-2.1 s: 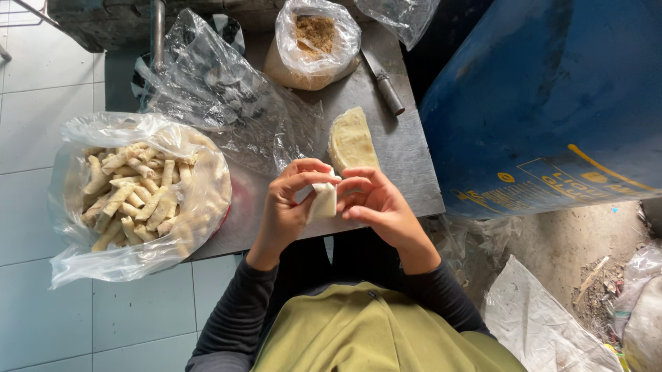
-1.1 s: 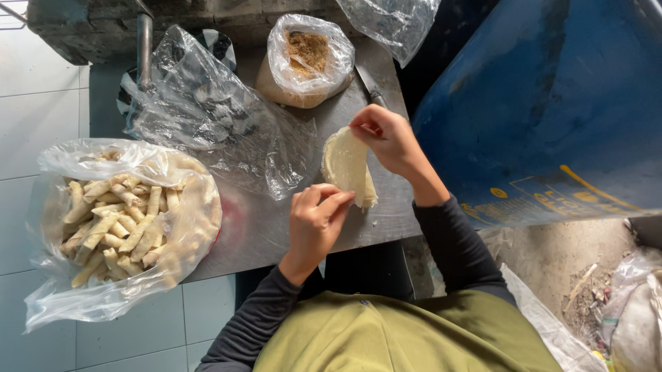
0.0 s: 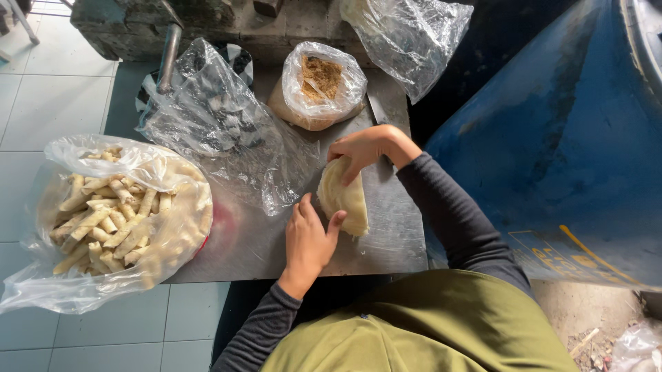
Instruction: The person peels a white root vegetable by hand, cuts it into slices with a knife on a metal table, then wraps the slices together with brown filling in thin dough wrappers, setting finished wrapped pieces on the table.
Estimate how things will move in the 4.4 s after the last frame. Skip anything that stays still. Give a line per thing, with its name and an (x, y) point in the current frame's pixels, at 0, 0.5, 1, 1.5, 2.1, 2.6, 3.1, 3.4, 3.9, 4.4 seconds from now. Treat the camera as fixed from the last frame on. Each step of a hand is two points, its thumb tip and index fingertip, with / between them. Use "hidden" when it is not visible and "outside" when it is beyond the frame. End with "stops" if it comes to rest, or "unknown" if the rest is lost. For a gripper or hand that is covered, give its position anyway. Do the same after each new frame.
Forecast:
thick stack of dough wrappers: (344, 194) (345, 198) (351, 198) (382, 195) (383, 200) (366, 212) (365, 190) stops
kitchen knife: (379, 112) (379, 112) (379, 112) (379, 112) (379, 112) (379, 112) (379, 112) (379, 112) (383, 126) (406, 125)
left hand: (345, 210)/(307, 191) (353, 212)/(321, 201) (357, 218)/(320, 193) (371, 210)/(367, 195) (369, 205)/(367, 197) (344, 214)/(354, 185) (342, 197)/(334, 175) (343, 190)/(325, 173) (350, 198)/(352, 163) (345, 185)/(338, 174)
right hand: (347, 185)/(330, 161) (350, 188)/(338, 172) (361, 195)/(342, 177) (393, 189)/(383, 176) (395, 199)/(394, 194) (376, 217)/(380, 194) (382, 191)/(380, 188) (371, 182)/(383, 184) (381, 146)/(398, 131) (412, 150)/(414, 141)

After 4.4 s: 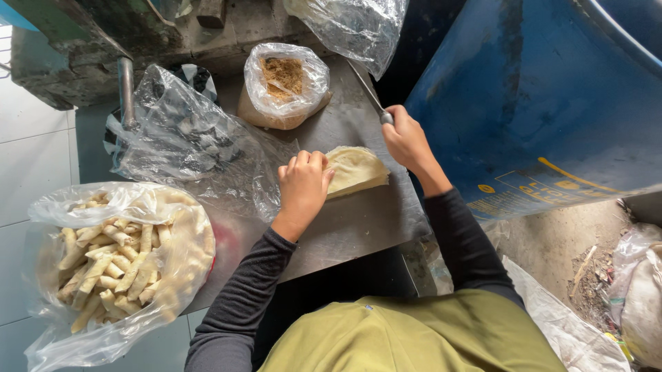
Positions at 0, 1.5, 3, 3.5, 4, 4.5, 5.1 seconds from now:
kitchen knife: (375, 101) (349, 131) (378, 182) (348, 197) (346, 188) (344, 177) (344, 176)
left hand: (334, 172)/(324, 164) (334, 168)/(328, 158) (335, 161)/(331, 129) (328, 174)/(370, 161) (317, 187)/(364, 171) stops
right hand: (388, 123)/(387, 115) (365, 153)/(371, 136) (382, 215)/(394, 183) (358, 223)/(357, 189) (355, 222)/(356, 189) (346, 203)/(349, 173) (346, 200)/(347, 170)

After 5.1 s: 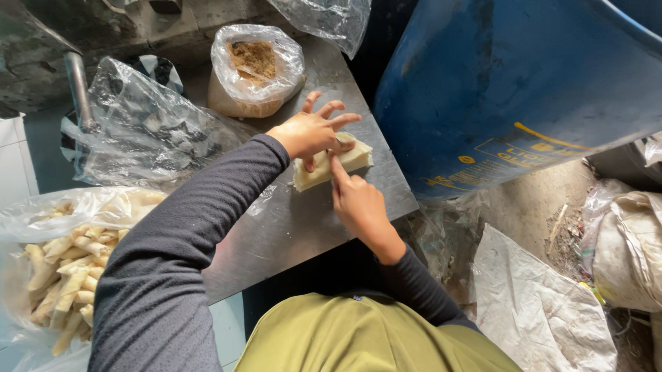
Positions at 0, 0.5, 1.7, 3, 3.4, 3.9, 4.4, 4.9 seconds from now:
kitchen knife: (331, 156) (331, 154) (334, 165) (338, 177) (336, 170) (354, 206) (437, 151) outside
left hand: (305, 171)/(350, 151) (306, 171)/(353, 149) (304, 171)/(351, 152) (308, 176)/(357, 154) (308, 178)/(357, 156) (308, 178)/(355, 156) (322, 160)/(358, 131) (325, 153)/(311, 127)
right hand: (334, 182)/(332, 151) (331, 177)/(330, 146) (340, 199)/(340, 170) (346, 215)/(345, 184) (344, 208)/(344, 178) (369, 245)/(365, 213) (461, 199)/(458, 171) (339, 28)/outside

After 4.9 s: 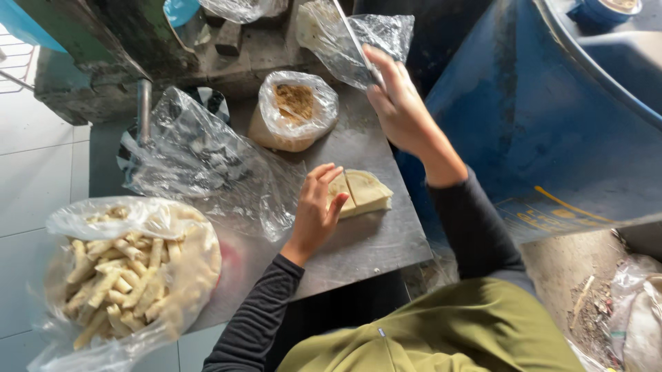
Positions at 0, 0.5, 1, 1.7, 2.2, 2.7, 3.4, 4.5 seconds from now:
thick stack of dough wrappers: (357, 192) (357, 192) (357, 192) (355, 198) (356, 205) (381, 202) (422, 176) (384, 220)
wedge of dough wrappers: hidden hidden hidden hidden hidden (340, 209) (351, 166) (348, 174)
kitchen knife: (358, 43) outside outside (290, 24) stops
clear plastic bag: (207, 163) (207, 163) (207, 163) (207, 163) (207, 163) (207, 163) (207, 163) (262, 187)
left hand: (348, 193)/(339, 169) (329, 186)/(322, 164) (333, 184)/(317, 158) (347, 200)/(327, 185) (348, 213)/(330, 182) (356, 210)/(358, 195) (359, 157)/(357, 155) (339, 230)/(321, 208)
right hand: (374, 90)/(368, 52) (286, 9)/outside outside (364, 200)/(366, 188) (369, 217)/(362, 201) (378, 196)/(364, 196) (426, 167)/(411, 168) (403, 219)/(363, 204)

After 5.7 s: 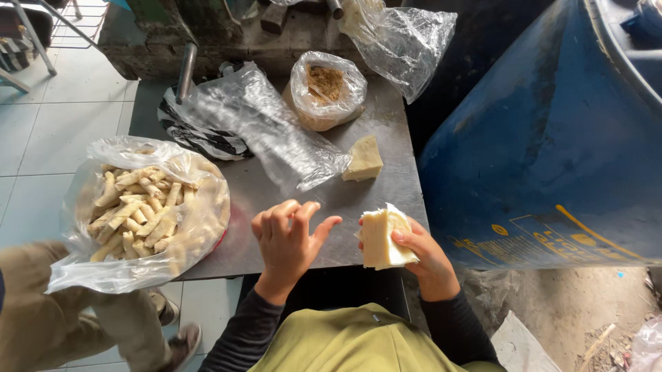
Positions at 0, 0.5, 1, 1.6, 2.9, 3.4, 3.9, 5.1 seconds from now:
thick stack of dough wrappers: (387, 238) (352, 228) (320, 184) (310, 169) (297, 167) (236, 92) (254, 101) (254, 106)
clear plastic bag: (271, 129) (258, 142) (258, 155) (233, 145) (313, 208) (276, 127) (275, 132) (273, 124)
left hand: (340, 219)/(316, 198) (305, 193)/(303, 183) (320, 230)/(327, 197) (292, 214)/(294, 193) (252, 194)/(255, 184) (210, 143)/(216, 142) (207, 140)/(201, 139) (353, 169)/(341, 157)
right hand: (396, 233)/(367, 220) (359, 222)/(338, 207) (321, 190)/(313, 176) (305, 163)/(279, 157) (282, 164)/(279, 154) (206, 89)/(211, 83) (231, 88)/(234, 88) (364, 167)/(360, 150)

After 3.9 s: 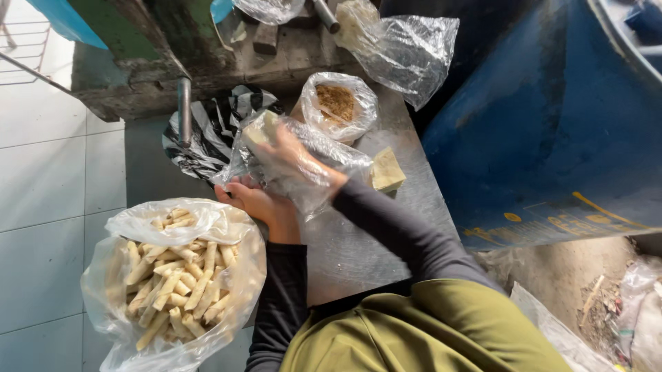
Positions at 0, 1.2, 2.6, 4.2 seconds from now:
thin wedge of dough wrappers: hidden hidden (382, 211) (226, 176)
clear plastic bag: (295, 163) (300, 159) (300, 159) (288, 180)
left hand: (230, 186)/(221, 184) (385, 192)/(372, 181) (387, 216)/(373, 201) (294, 238)/(285, 215)
right hand: (251, 130)/(247, 125) (399, 190)/(394, 173) (392, 217)/(376, 199) (335, 214)/(313, 206)

